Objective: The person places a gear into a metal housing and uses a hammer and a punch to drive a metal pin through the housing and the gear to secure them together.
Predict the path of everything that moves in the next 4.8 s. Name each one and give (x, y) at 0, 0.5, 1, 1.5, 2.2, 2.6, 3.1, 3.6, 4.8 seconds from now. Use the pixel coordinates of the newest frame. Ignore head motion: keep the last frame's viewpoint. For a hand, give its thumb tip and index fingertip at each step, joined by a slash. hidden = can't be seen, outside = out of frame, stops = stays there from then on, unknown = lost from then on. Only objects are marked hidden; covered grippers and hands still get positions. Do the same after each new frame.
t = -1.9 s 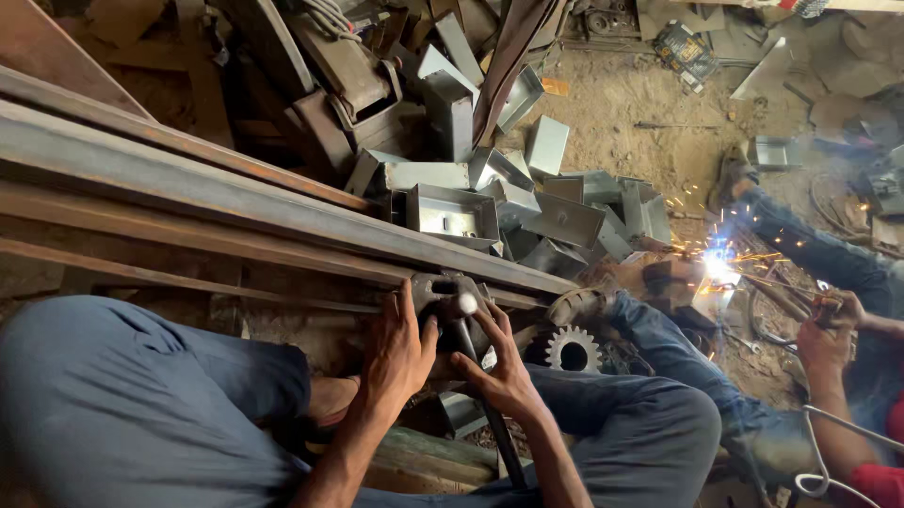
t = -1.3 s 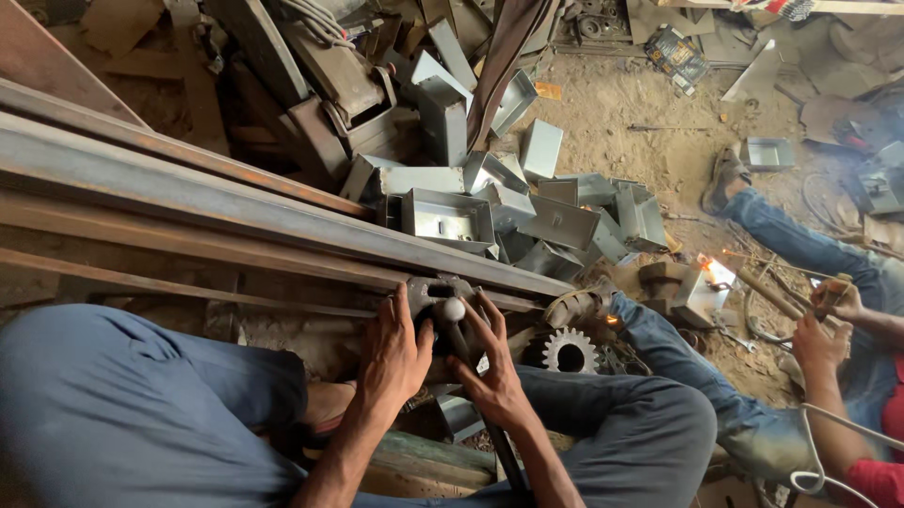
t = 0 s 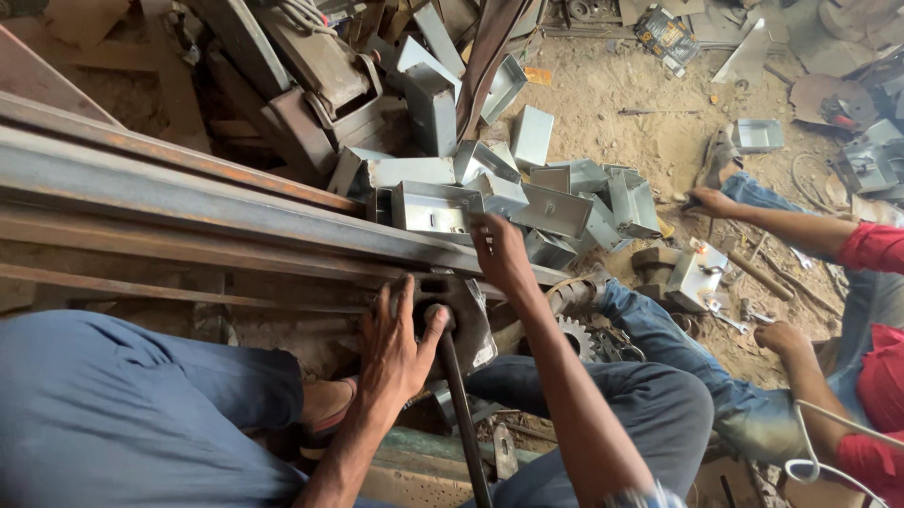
small metal pin: hidden hidden hidden hidden hidden (457, 317) (454, 317) (452, 315) (464, 286)
left hand: (441, 316)/(405, 277) (442, 319)/(404, 279) (442, 319)/(404, 280) (444, 319)/(403, 282) (448, 314)/(413, 274) (456, 334)/(455, 297) (458, 332)/(457, 303) (456, 331)/(457, 300) (428, 352)/(403, 315)
right hand: (473, 229)/(468, 212) (445, 225)/(454, 216) (430, 214)/(437, 236) (398, 234)/(415, 233) (478, 276)/(476, 268) (472, 327)/(471, 312) (464, 319)/(459, 312) (463, 318)/(458, 309) (480, 294)/(481, 284)

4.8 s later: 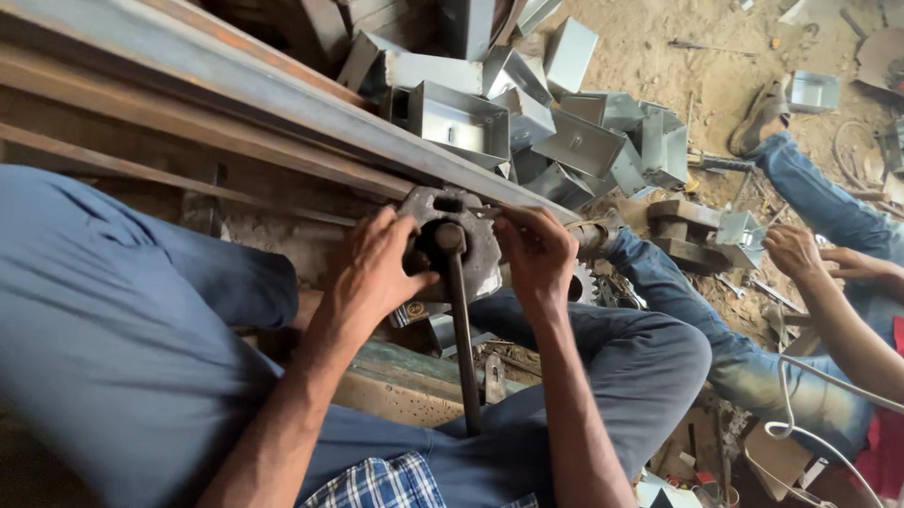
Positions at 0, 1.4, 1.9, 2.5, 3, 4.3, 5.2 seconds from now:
hammer with dark metal handle: (460, 313) (468, 296) (468, 303) stops
steel punch with rounded head: hidden hidden hidden (509, 233) (543, 236) (546, 239) (568, 243)
left hand: (434, 276)/(412, 233) (396, 248)/(399, 210) (440, 197)/(492, 159) (537, 248)/(529, 218) (444, 233)/(445, 227) (435, 185)/(435, 188) (438, 189)/(437, 192)
right hand: (500, 222)/(502, 211) (452, 294)/(486, 226) (463, 265)/(493, 211) (494, 259)/(507, 241) (510, 247)/(521, 230) (503, 243)/(521, 224) (537, 244)/(550, 230)

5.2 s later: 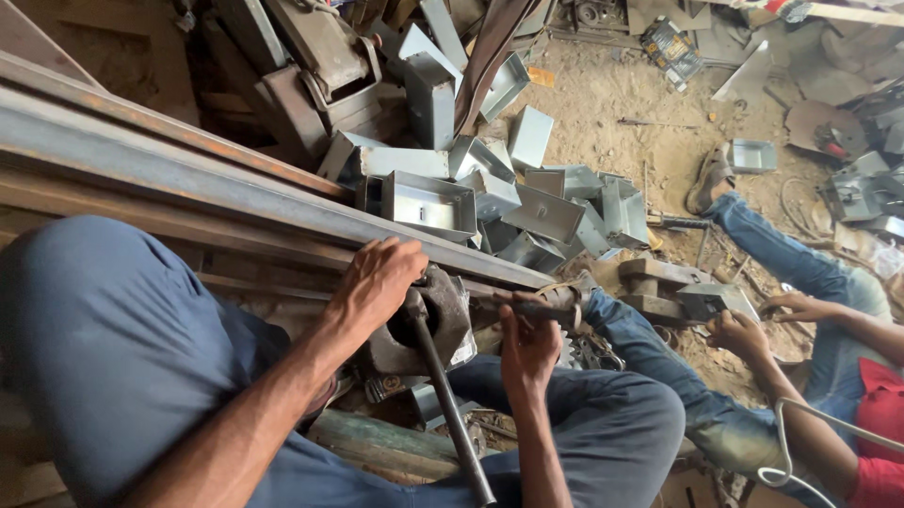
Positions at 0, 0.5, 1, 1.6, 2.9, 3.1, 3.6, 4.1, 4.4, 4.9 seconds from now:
steel punch with rounded head: (534, 309) (488, 313) (489, 307) stops
right hand: (505, 311)/(517, 297) (457, 319)/(464, 307) (465, 312)/(478, 298) stops

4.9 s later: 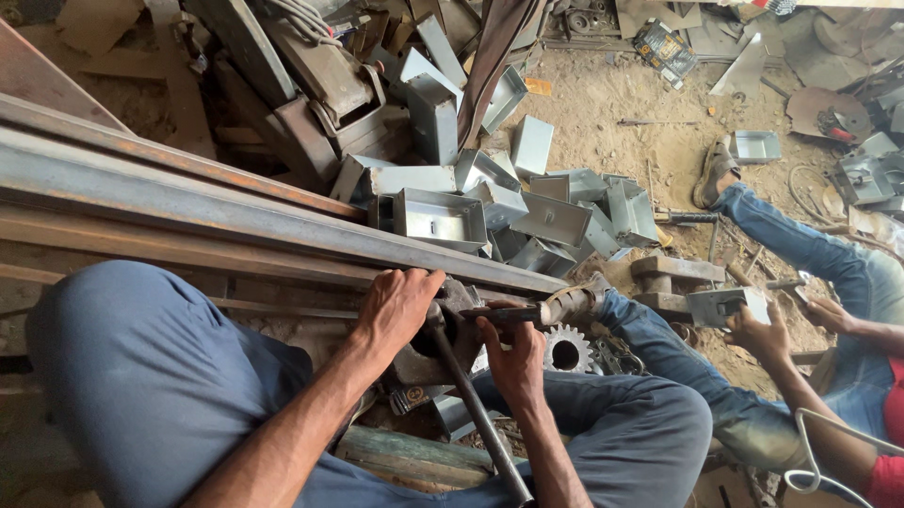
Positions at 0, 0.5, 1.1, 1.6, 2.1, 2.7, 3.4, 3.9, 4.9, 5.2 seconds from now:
left hand: (422, 284)/(430, 278) (420, 287)/(431, 275) (421, 281)/(432, 277) (422, 286)/(431, 281) (422, 287)/(429, 284) (418, 284)/(431, 277) (419, 283)/(430, 277) (422, 278)/(419, 290) stops

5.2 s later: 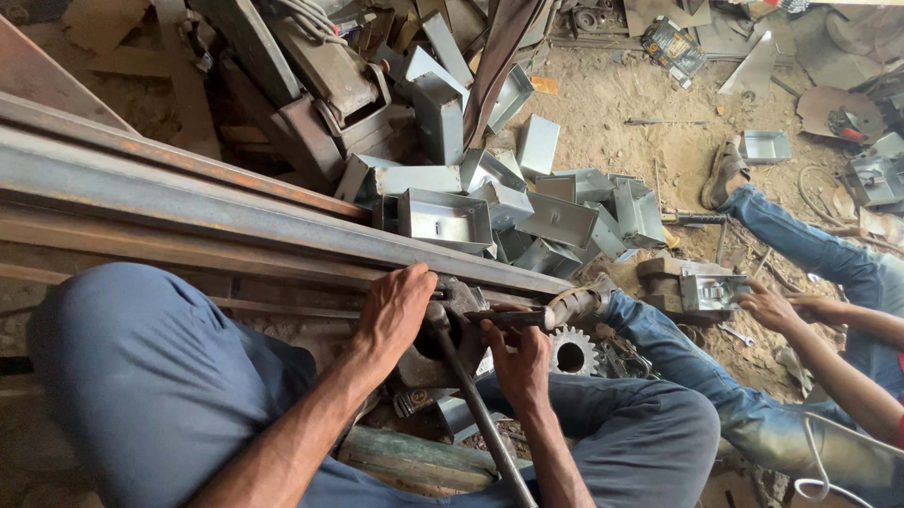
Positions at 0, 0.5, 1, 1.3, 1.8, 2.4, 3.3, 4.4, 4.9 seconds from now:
hammer with dark metal handle: (468, 385) (468, 385) (468, 385) (468, 385) (468, 385) (468, 385) (531, 381) (577, 367) (573, 368)
steel punch with rounded head: (510, 317) (524, 309) (502, 282) (487, 279) (491, 286) (486, 306) (482, 302) (472, 308) (457, 299)
left hand: (421, 277)/(418, 290) (426, 288)/(424, 290) (422, 280)/(425, 284) (419, 280)/(422, 282) (424, 285)/(421, 288) (473, 320)/(488, 295) (476, 315)/(486, 289) (464, 324)/(478, 293) (464, 310)/(468, 283)
right hand: (486, 325)/(497, 309) (496, 314)/(506, 304) (481, 288)/(487, 271) (470, 289)/(474, 273) (474, 296)/(476, 282) (463, 324)/(469, 313) (548, 393)/(529, 373) (554, 387)/(591, 347) (562, 382)/(598, 339)

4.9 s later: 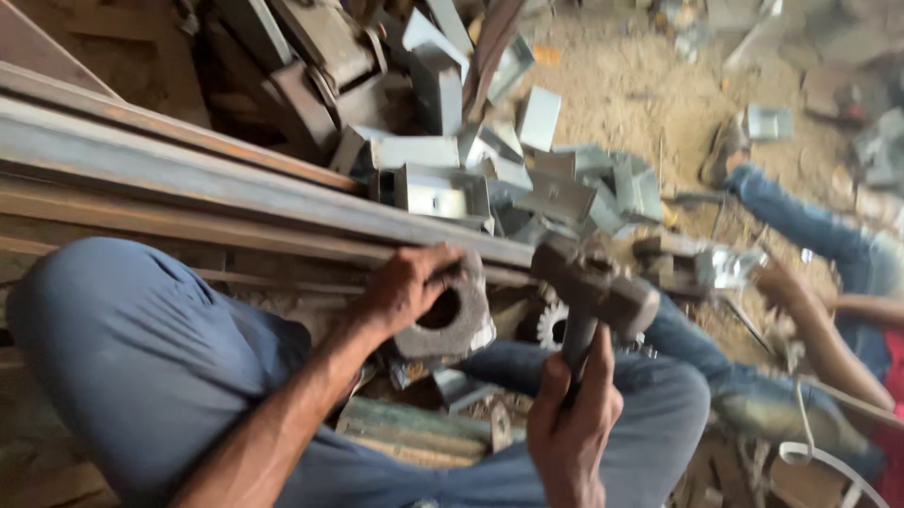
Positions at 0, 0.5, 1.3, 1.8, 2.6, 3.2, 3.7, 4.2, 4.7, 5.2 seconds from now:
hammer with dark metal handle: (576, 341) (552, 326) (548, 326) (550, 326) (551, 329) (547, 328) (546, 329) (546, 327) (555, 326) (558, 325)
steel punch with rounded head: (455, 268) (433, 231) (442, 230) (428, 224) (428, 231) (455, 243) (447, 263) (441, 270) (433, 240) (457, 221)
left hand: (461, 280)/(467, 252) (443, 235)/(446, 225) (450, 235)/(450, 223) (437, 227)/(438, 215) (436, 230)/(436, 221) (461, 258)/(455, 245) (429, 257)/(438, 255) (423, 265)/(440, 259) (444, 244)/(429, 225) (471, 237)/(461, 212)
right hand: (558, 356)/(598, 314) (544, 329)/(557, 298) (541, 328)/(558, 297) (543, 329)/(558, 297) (542, 333)/(553, 307) (536, 336)/(539, 313) (536, 335)/(544, 310) (535, 335)/(543, 312) (544, 329)/(550, 307) (546, 328)/(554, 302)

